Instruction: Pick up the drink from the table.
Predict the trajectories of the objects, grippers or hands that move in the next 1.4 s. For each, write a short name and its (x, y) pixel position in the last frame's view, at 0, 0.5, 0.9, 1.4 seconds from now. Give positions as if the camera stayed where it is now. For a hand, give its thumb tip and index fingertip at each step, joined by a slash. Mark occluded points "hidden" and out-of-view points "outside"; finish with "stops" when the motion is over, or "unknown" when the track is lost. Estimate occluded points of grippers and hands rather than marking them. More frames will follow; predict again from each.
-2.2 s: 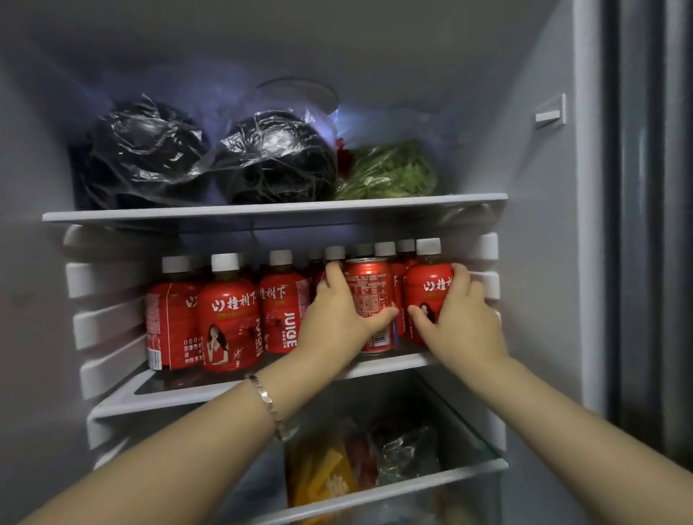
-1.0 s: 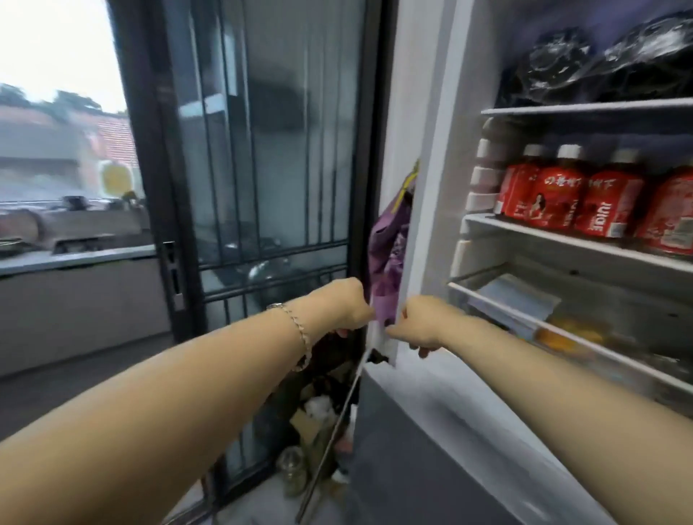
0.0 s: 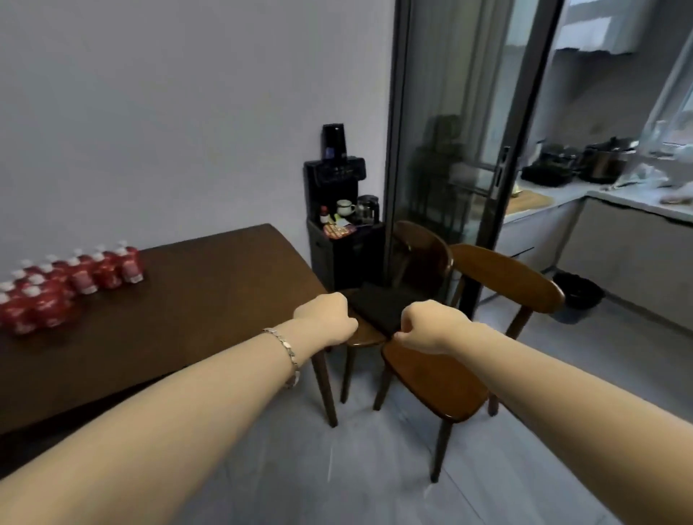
left hand: (353, 317)/(347, 320) (195, 268)/(193, 275) (126, 250)/(125, 253) (87, 258)/(76, 250)
right hand: (391, 333)/(401, 333) (224, 275)/(231, 275) (159, 248)/(168, 249) (121, 262)/(121, 252)

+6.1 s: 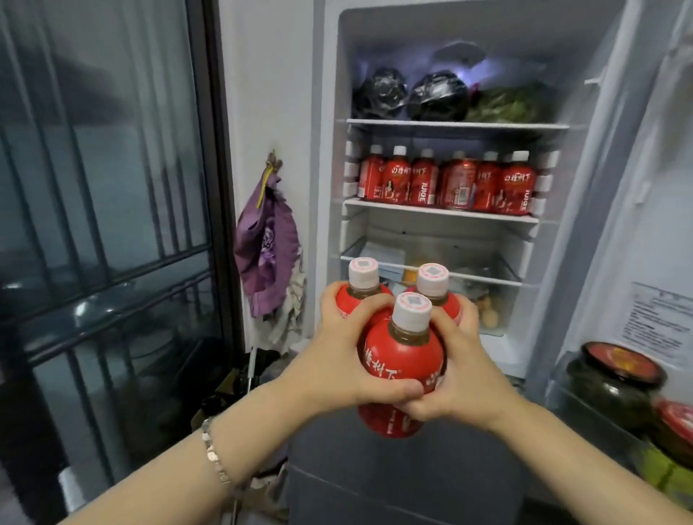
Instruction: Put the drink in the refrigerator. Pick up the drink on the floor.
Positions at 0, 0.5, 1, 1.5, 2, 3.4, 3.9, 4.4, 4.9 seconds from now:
red juice bottle with white cap: (401, 366) (406, 218) (402, 206) hidden hidden outside outside outside outside
red juice bottle with white cap: (437, 306) (415, 172) (417, 172) (428, 175) (429, 175) hidden hidden hidden hidden
right hand: (397, 414)/(395, 303) (384, 216)/(393, 172) (394, 178)/(406, 161) (410, 180)/(421, 159) (410, 179)/(421, 156) outside outside outside outside

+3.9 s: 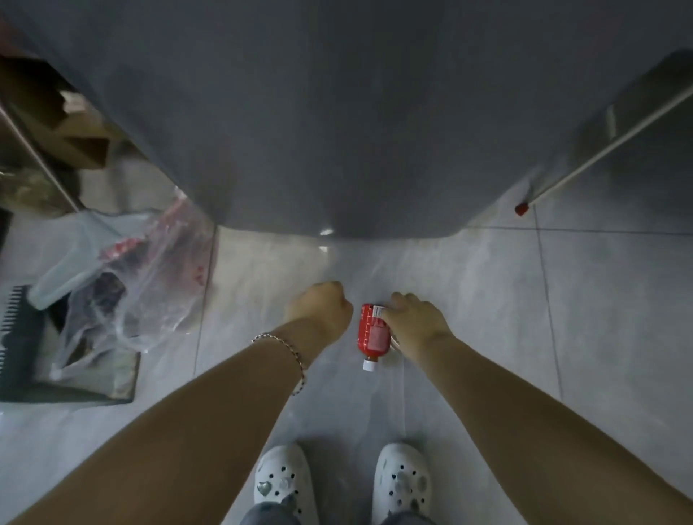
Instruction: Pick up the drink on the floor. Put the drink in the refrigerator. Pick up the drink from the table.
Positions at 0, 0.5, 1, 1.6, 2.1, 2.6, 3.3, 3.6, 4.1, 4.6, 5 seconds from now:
left hand: (338, 295)/(338, 303) (323, 292)/(322, 299) (281, 145)/(278, 171) unknown
right hand: (393, 339)/(381, 307) (380, 344)/(361, 326) (336, 271)/(357, 231) unknown

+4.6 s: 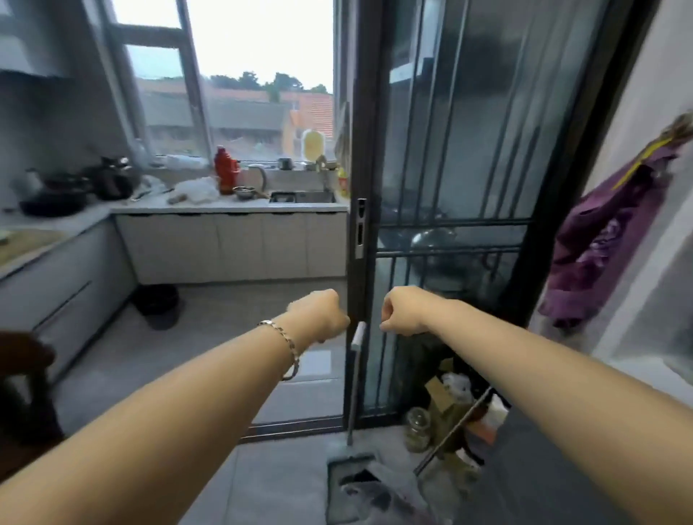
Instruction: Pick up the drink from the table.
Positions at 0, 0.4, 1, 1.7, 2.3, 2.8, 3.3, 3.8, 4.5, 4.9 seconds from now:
left hand: (346, 316)/(338, 325) outside unknown
right hand: (384, 324)/(390, 327) outside unknown

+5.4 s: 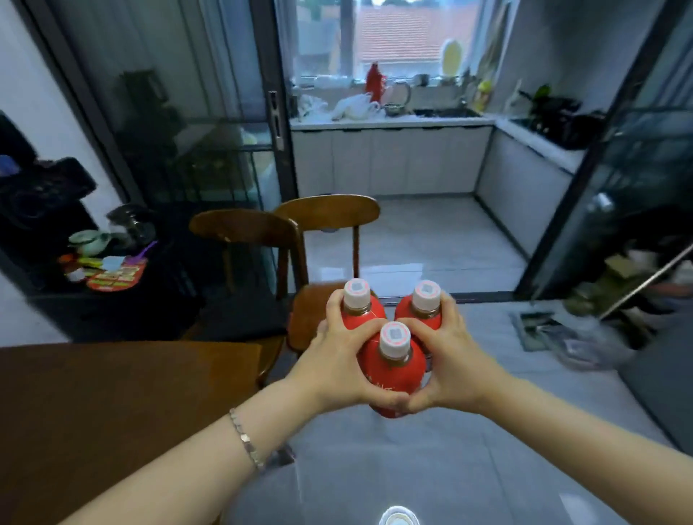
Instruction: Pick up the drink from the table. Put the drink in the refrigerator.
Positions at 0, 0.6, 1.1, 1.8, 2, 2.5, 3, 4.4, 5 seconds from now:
red juice bottle with white cap: (362, 311) outside outside outside outside outside outside outside hidden
red juice bottle with white cap: (392, 366) outside outside outside outside outside outside outside hidden
red juice bottle with white cap: (421, 312) outside outside outside outside outside outside outside hidden
left hand: (408, 405)/(401, 323) outside outside outside outside outside outside outside (666, 160)/(660, 164)
right hand: (388, 412)/(383, 321) outside outside outside outside outside outside outside (688, 163)/(677, 168)

